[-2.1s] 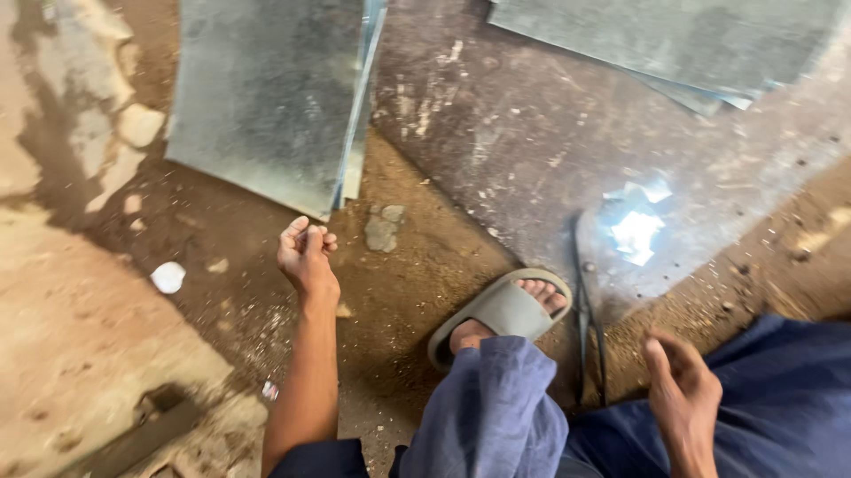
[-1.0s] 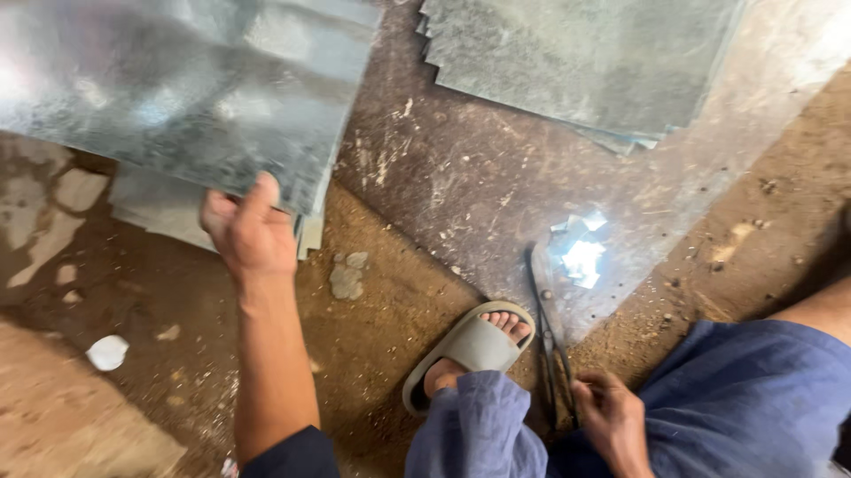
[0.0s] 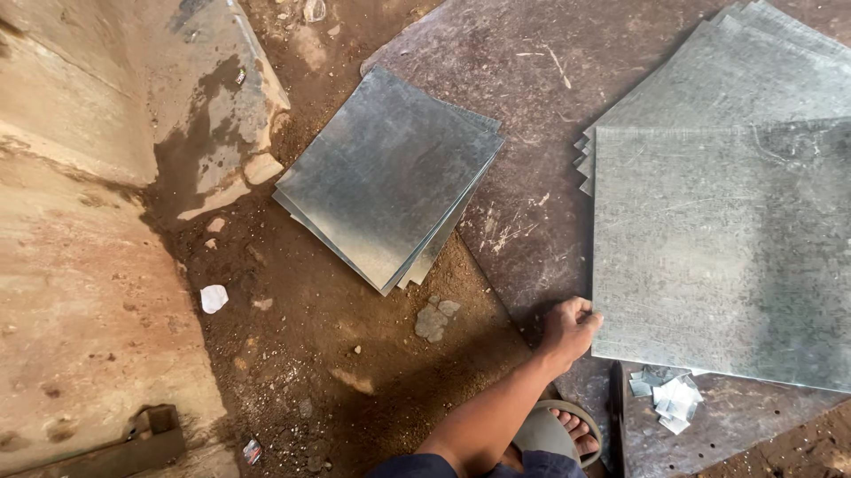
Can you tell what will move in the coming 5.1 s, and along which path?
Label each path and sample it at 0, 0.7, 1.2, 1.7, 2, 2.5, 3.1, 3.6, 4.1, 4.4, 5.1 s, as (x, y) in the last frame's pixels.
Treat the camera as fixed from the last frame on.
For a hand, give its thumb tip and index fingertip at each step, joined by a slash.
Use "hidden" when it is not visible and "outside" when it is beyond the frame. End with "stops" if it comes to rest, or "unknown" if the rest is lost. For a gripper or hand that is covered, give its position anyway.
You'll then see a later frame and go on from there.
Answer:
galvanized metal sheet: (731, 250) (710, 280) (717, 290) (709, 296) (711, 295) (712, 294) (708, 291) (702, 270) (614, 235) (619, 245) (615, 245)
long-handled metal shears: (617, 425) (619, 462) (615, 474) (606, 457) (607, 452) (604, 450) (605, 434) (600, 470) outside outside outside
left hand: (601, 313)/(597, 308) (597, 327)/(598, 320) (590, 347)/(589, 340) (590, 354)/(588, 351) (591, 355)/(589, 351) (590, 355)/(588, 348) (590, 354)/(590, 344) (614, 293)/(605, 305) (632, 348)/(640, 351) (666, 391)/(674, 393) (663, 388)/(664, 393)
right hand: (588, 443)/(607, 450) outside outside outside outside outside outside outside outside outside outside

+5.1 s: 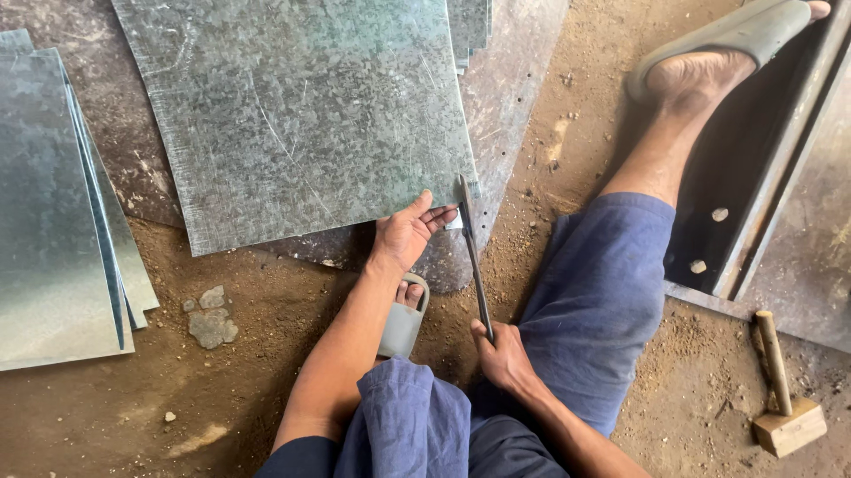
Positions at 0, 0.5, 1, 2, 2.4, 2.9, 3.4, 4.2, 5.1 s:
galvanized metal sheet: (295, 93) (292, 93) (292, 98) (353, 73) (380, 77) (377, 75) (381, 77) (373, 72) (307, 95)
long-handled metal shears: (476, 266) (475, 247) (492, 275) (445, 284) (459, 282) (450, 275) (442, 269) (454, 282) (495, 267)
left hand: (426, 194)/(430, 196) (423, 197)/(432, 196) (423, 190)/(431, 194) (319, 226)/(317, 222) (371, 224)/(362, 224) (371, 228)/(363, 232) (373, 228)/(364, 234) (359, 208)/(353, 208) (430, 183)/(438, 182)
right hand: (474, 320)/(487, 347) (472, 305)/(491, 313) (488, 336)/(468, 333) (472, 344)/(493, 355) (493, 340)/(487, 329) (485, 321)/(482, 319) (475, 316)/(482, 306) (486, 340)/(477, 337) (489, 335)/(477, 326)

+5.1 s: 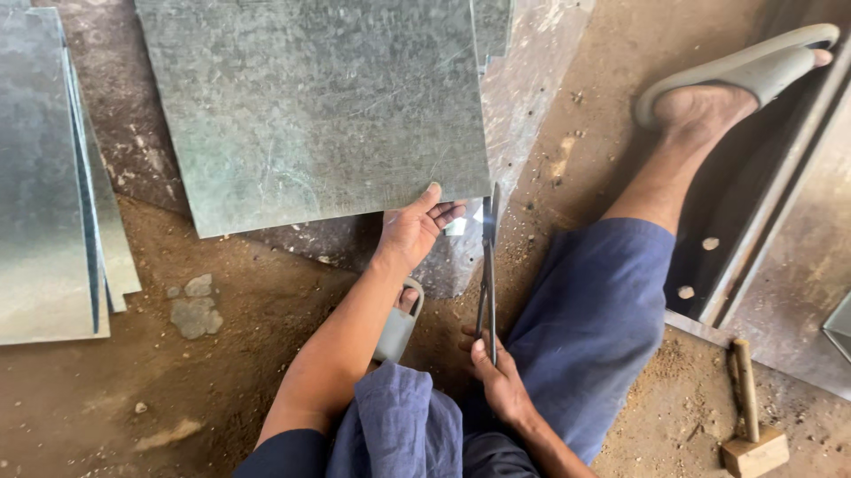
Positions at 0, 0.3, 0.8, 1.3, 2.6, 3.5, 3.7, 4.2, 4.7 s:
galvanized metal sheet: (316, 86) (316, 92) (319, 89) (321, 88) (362, 63) (396, 93) (397, 94) (397, 96) (390, 94)
long-handled metal shears: (488, 276) (484, 268) (485, 257) (487, 251) (447, 287) (431, 290) (425, 286) (421, 286) (415, 285)
left hand: (432, 187)/(441, 186) (435, 188)/(444, 184) (439, 188)/(448, 190) (440, 187)/(449, 190) (268, 194)/(255, 184) (359, 224)/(358, 227) (358, 226)/(354, 229) (357, 228)/(353, 230) (355, 226)/(349, 223)
right hand: (477, 343)/(465, 333) (476, 335)/(471, 323) (481, 319)/(476, 316) (480, 311)/(478, 313) (468, 353)/(461, 339) (461, 333)/(460, 338) (456, 335)/(453, 330) (447, 335)/(462, 349) (448, 338)/(458, 348)

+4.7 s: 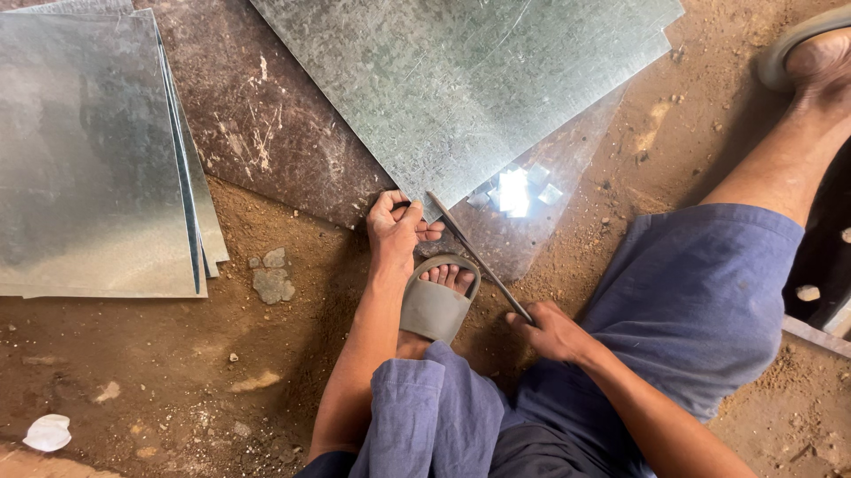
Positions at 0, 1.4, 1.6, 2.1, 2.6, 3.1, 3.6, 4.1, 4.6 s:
galvanized metal sheet: (459, 60) (462, 74) (460, 71) (451, 67) (396, 53) (356, 68) (355, 77) stops
long-handled metal shears: (480, 262) (490, 276) (480, 265) (488, 282) (501, 277) (541, 270) (536, 253) (534, 247) (535, 238)
left hand: (419, 202)/(414, 199) (409, 190)/(407, 200) (410, 192)/(407, 199) (394, 185)/(395, 191) (352, 140)/(361, 140) (488, 177)/(498, 177) (488, 181)/(497, 185) stops
right hand: (512, 318)/(523, 329) (523, 324)/(513, 321) (510, 312)/(510, 318) (523, 337)/(512, 325) (526, 338)/(522, 342) (532, 337)/(519, 325) (530, 320)/(522, 308) (528, 310)/(543, 337) (528, 299)/(547, 318)

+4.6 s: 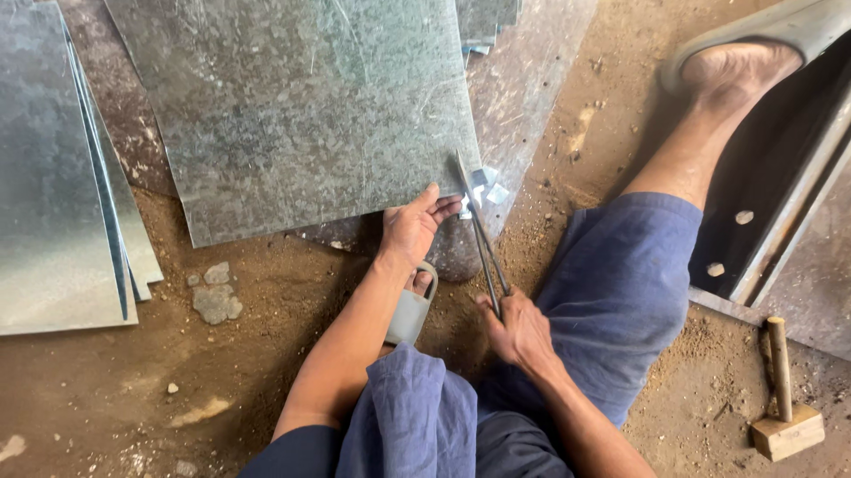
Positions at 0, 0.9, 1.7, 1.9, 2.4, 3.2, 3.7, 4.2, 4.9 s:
galvanized metal sheet: (293, 86) (357, 58) (390, 55) (395, 64) (395, 60) (392, 54) (389, 52) (388, 53) outside
long-handled metal shears: (481, 239) (499, 288) (463, 273) (465, 270) (444, 254) (443, 252) (441, 250) (424, 242) (442, 246)
left hand: (433, 188)/(444, 189) (495, 216)/(512, 195) (364, 203)/(358, 203) (372, 200)/(364, 200) (373, 205)/(367, 204) (371, 201)/(370, 200) (369, 201)/(365, 200) (368, 202)/(364, 200) (330, 135)/(331, 135)
right hand: (479, 298)/(498, 315) (495, 329)/(480, 315) (496, 336)/(489, 320) (496, 329)/(488, 314) (477, 310)/(479, 296) (480, 301)/(499, 317) (476, 308)/(474, 297) (454, 297)/(477, 307) (465, 278)/(460, 270)

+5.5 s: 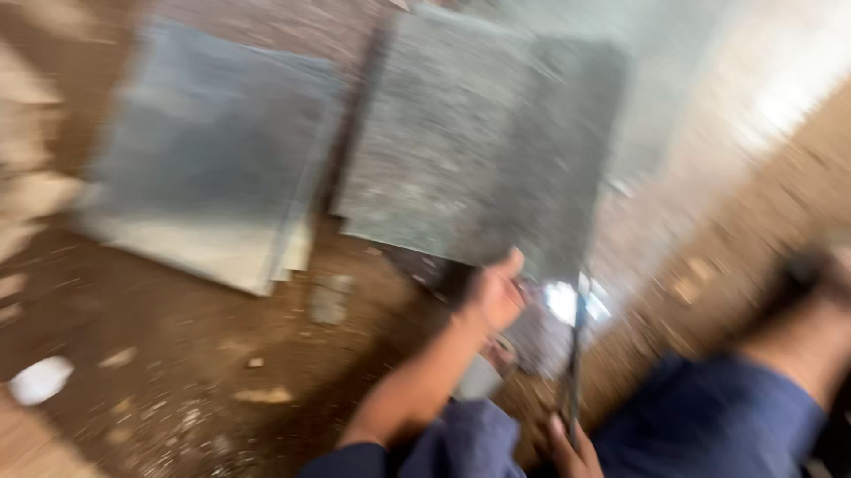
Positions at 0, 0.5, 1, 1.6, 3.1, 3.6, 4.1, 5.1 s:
galvanized metal sheet: (481, 146) (490, 170) (489, 173) (488, 174) (557, 103) (567, 108) stops
long-handled metal shears: (576, 361) (579, 374) (581, 364) (586, 359) (581, 375) (544, 357) (527, 354) (534, 366)
galvanized metal sheet: (213, 157) (213, 157) (213, 157) (213, 157) (213, 157) (213, 157) (213, 157) (186, 118)
left hand: (512, 250)/(529, 255) (549, 277)/(558, 278) (551, 277)/(559, 281) (553, 277)/(562, 281) (626, 182)/(624, 182) (405, 268)/(398, 261) (228, 287)/(208, 286) (252, 185)/(233, 171)
right hand: (552, 412)/(546, 395) (556, 435)/(552, 421) (559, 424)/(554, 410) (562, 416)/(563, 441) (564, 435)/(539, 420) (544, 429)/(542, 408) (540, 415)/(550, 425) (545, 438)/(555, 450)

